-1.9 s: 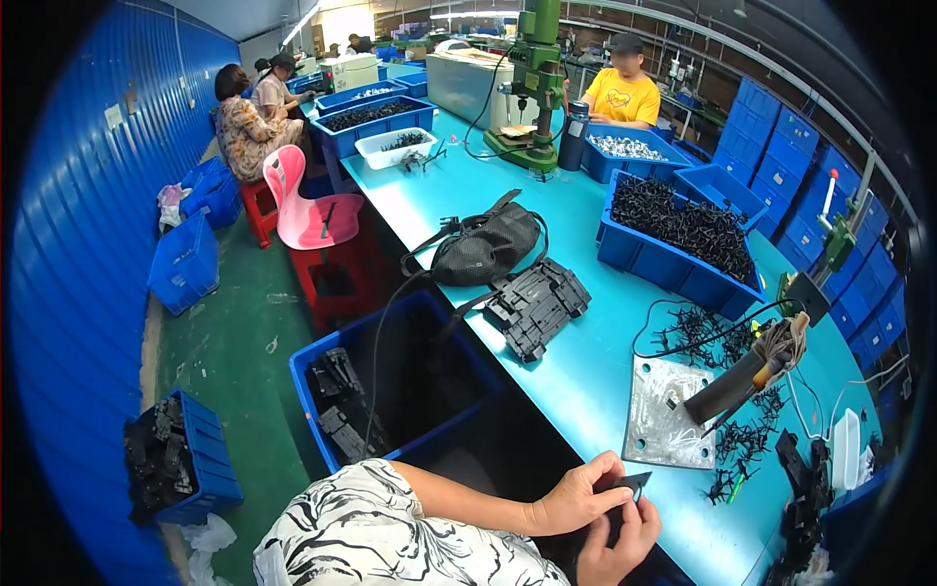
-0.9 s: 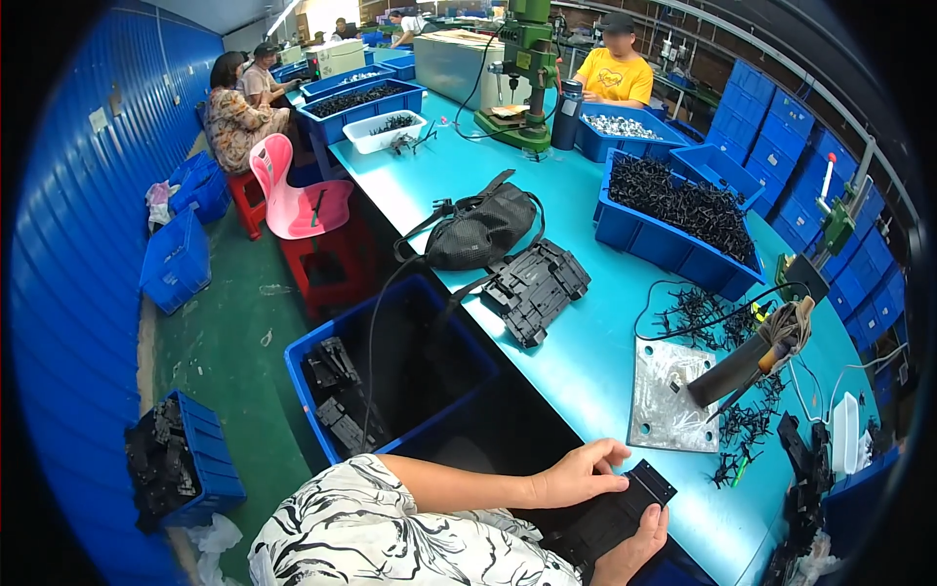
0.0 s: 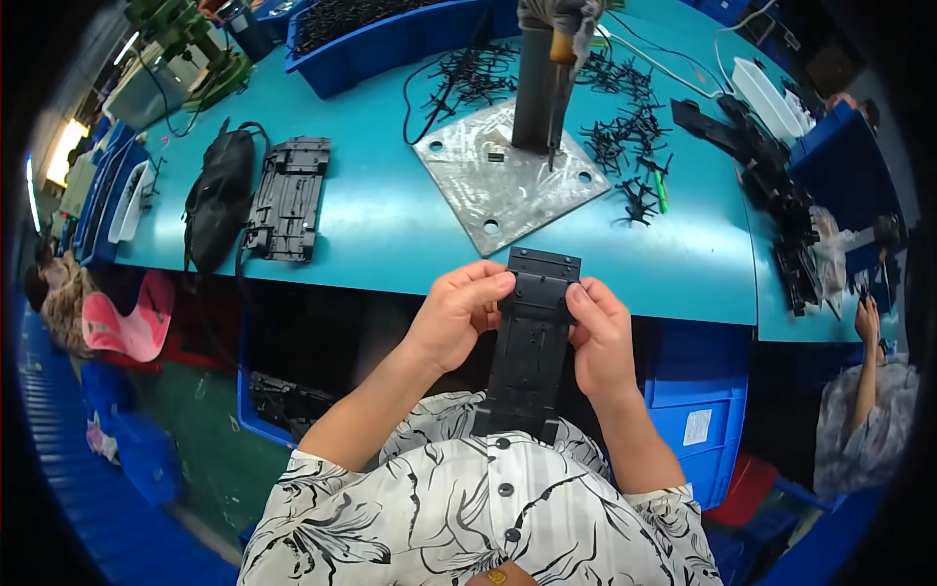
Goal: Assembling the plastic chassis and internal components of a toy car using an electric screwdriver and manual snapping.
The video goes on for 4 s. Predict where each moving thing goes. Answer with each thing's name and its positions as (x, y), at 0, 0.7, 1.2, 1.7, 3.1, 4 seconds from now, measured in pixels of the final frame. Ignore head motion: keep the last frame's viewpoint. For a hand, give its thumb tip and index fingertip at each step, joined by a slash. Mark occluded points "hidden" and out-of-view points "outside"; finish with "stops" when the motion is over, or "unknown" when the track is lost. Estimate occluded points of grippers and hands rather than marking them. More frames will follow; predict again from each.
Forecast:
black plastic toy car chassis: (530, 346) (544, 296) (551, 278) (551, 272) (554, 272) (558, 268)
left hand: (504, 276)/(514, 278) (525, 204)/(537, 218) (526, 178)/(539, 193) (525, 174)/(539, 189) (531, 171)/(541, 185) (533, 179)/(540, 195)
right hand: (576, 288)/(564, 292) (598, 223)/(580, 232) (604, 196)/(584, 207) (608, 192)/(584, 199) (612, 190)/(585, 197) (609, 188)/(602, 215)

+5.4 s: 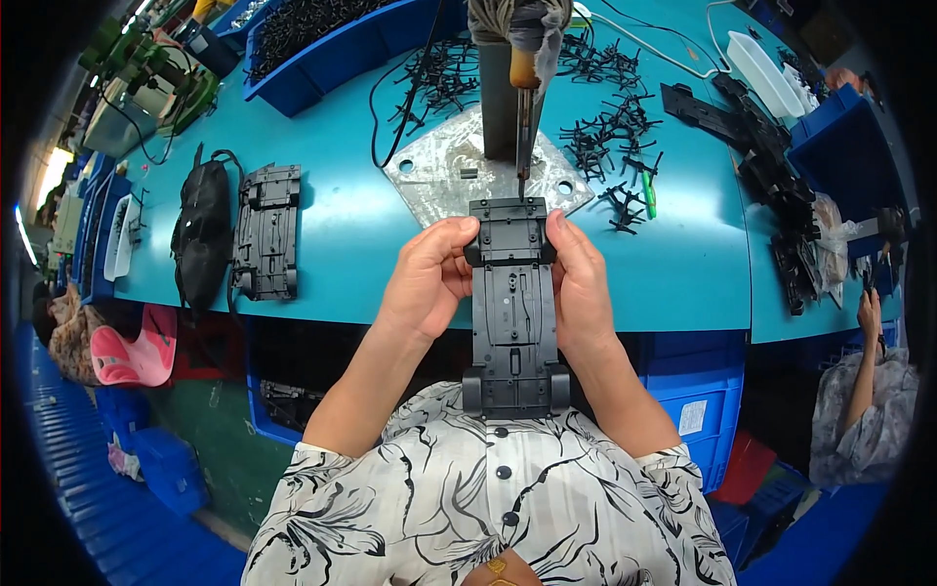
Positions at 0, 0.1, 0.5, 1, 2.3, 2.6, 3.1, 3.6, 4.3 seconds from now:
left hand: (467, 221)/(477, 224) (465, 220)/(475, 224) (455, 213)/(472, 222) (457, 207)/(472, 219) (455, 205)/(466, 214) (455, 209)/(470, 213) (455, 207)/(468, 213) (456, 203)/(471, 212) (462, 218)/(474, 231)

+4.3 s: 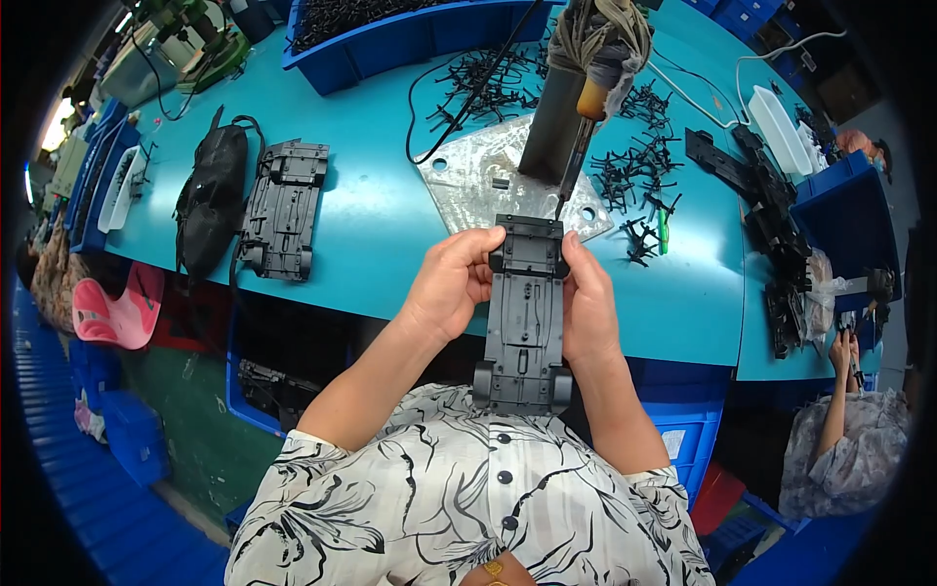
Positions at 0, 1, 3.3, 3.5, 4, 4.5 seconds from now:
black plastic toy car chassis: (526, 314) (505, 349) (460, 278) (440, 290) (200, 414) (235, 407)
black plastic toy car chassis: (284, 209) (284, 209) (333, 246) (312, 248) (158, 382) (249, 401)
left hand: (495, 226)/(503, 239) (504, 283)/(506, 288) (380, 301)/(334, 246) (359, 323)/(337, 265) (197, 402)/(183, 387) (251, 401)/(236, 415)
right hand: (579, 234)/(543, 236) (546, 293)/(549, 320) (433, 204)/(445, 197) (408, 211)/(417, 200) (307, 209)/(314, 219) (353, 195)/(363, 203)

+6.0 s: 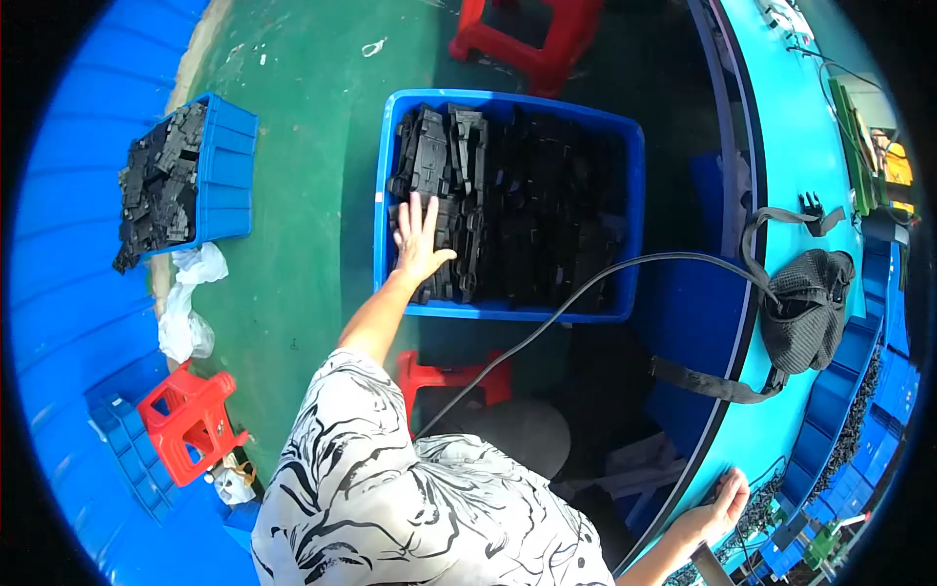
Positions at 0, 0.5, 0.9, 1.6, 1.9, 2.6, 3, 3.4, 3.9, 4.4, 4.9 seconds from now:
left hand: (445, 252)/(431, 197) (437, 248)/(393, 206) (432, 248)/(380, 209) (473, 299)/(474, 292) (473, 302)/(473, 299) (469, 304)/(470, 295) (502, 238)/(509, 228) (511, 268)/(526, 255) (479, 187)/(479, 188) (726, 255)/(726, 228) outside
right hand: (738, 477)/(732, 472) (737, 477)/(731, 470) (733, 476)/(726, 471) (732, 477)/(724, 476) (729, 473)/(723, 473) (730, 475)/(722, 475) (734, 474)/(726, 471) (732, 472)/(726, 468) (683, 518)/(679, 517) outside outside

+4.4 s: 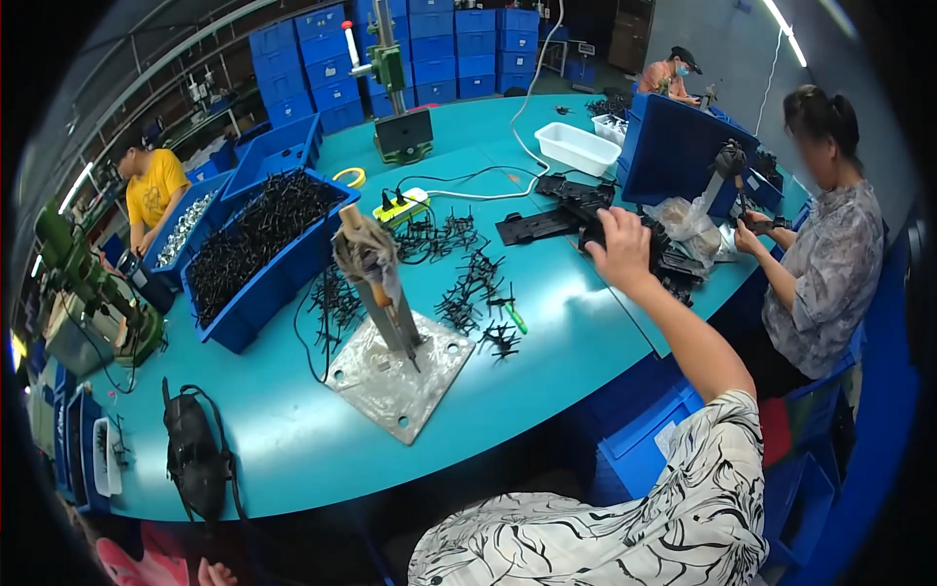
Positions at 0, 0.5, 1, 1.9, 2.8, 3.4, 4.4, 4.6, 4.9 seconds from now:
black plastic toy car chassis: (622, 242) (622, 238) (578, 315) (463, 457) (467, 443) (492, 401) (476, 413) stops
small black branched plastic part: hidden hidden hidden (502, 339) (510, 301) (527, 314) (478, 389) (463, 411) (452, 418)
small black branched plastic pieces: hidden hidden hidden (504, 336) (506, 299) (523, 310) (475, 377) (470, 401) (464, 416)
left hand: (209, 568)/(206, 560) (502, 553)/(520, 539) outside/(710, 532) (441, 484)/(452, 476) (465, 470)/(474, 460) (486, 424)/(502, 422) (438, 457)/(426, 433) (461, 448)/(441, 416) (461, 433)/(447, 422)
right hand: (591, 245)/(602, 215) (630, 219)/(634, 219) (628, 261)/(616, 271) (519, 355)/(522, 338) (526, 304)/(524, 302) (531, 305)/(529, 307) (506, 393)/(499, 383) (500, 412)/(495, 402) (487, 444)/(481, 430)

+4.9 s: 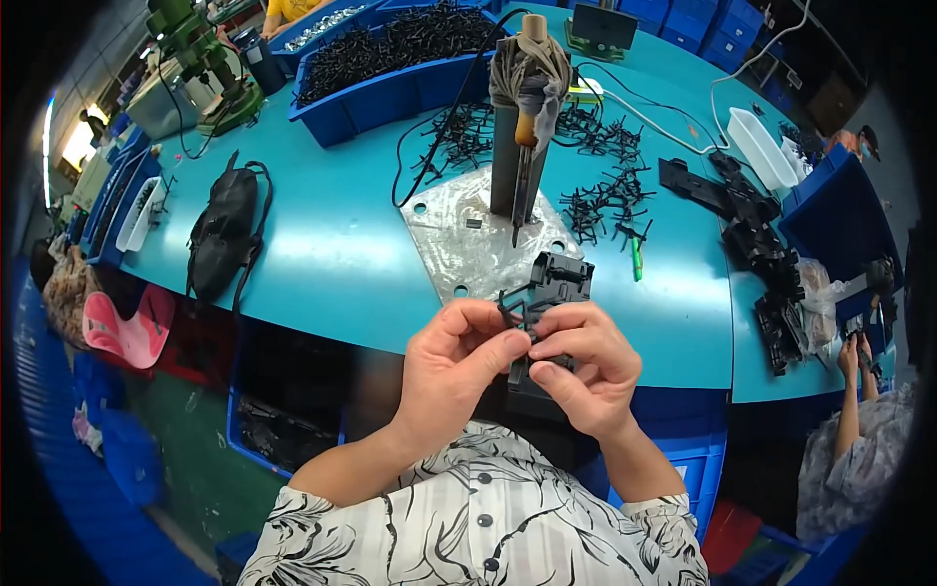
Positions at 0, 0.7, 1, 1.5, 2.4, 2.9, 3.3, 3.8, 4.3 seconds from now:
black plastic toy car chassis: (553, 315) (553, 315) (553, 315) (553, 315) (547, 337) (552, 334) (547, 319) (542, 349) (538, 360)
small black branched plastic part: (518, 319) (496, 336) (498, 340) (562, 382) (602, 349) (569, 355) (549, 363) (546, 392) (517, 406)
small black branched plastic pieces: (533, 325) (655, 275) stops
left hand: (516, 342)/(508, 321) (494, 342)/(494, 331) (486, 354)/(488, 335) (553, 397)/(546, 391) (525, 382)/(523, 347) (518, 382)/(516, 349) (532, 376)/(534, 369) (516, 383)/(526, 380) (505, 396)/(520, 386)
right hand: (536, 373)/(541, 353) (675, 273)/(670, 272) (670, 281)/(675, 269) (559, 387)/(561, 364) (605, 355)/(609, 334) (582, 357)/(581, 340) (566, 369)/(568, 354) (561, 407)/(568, 390) (529, 423)/(531, 409)

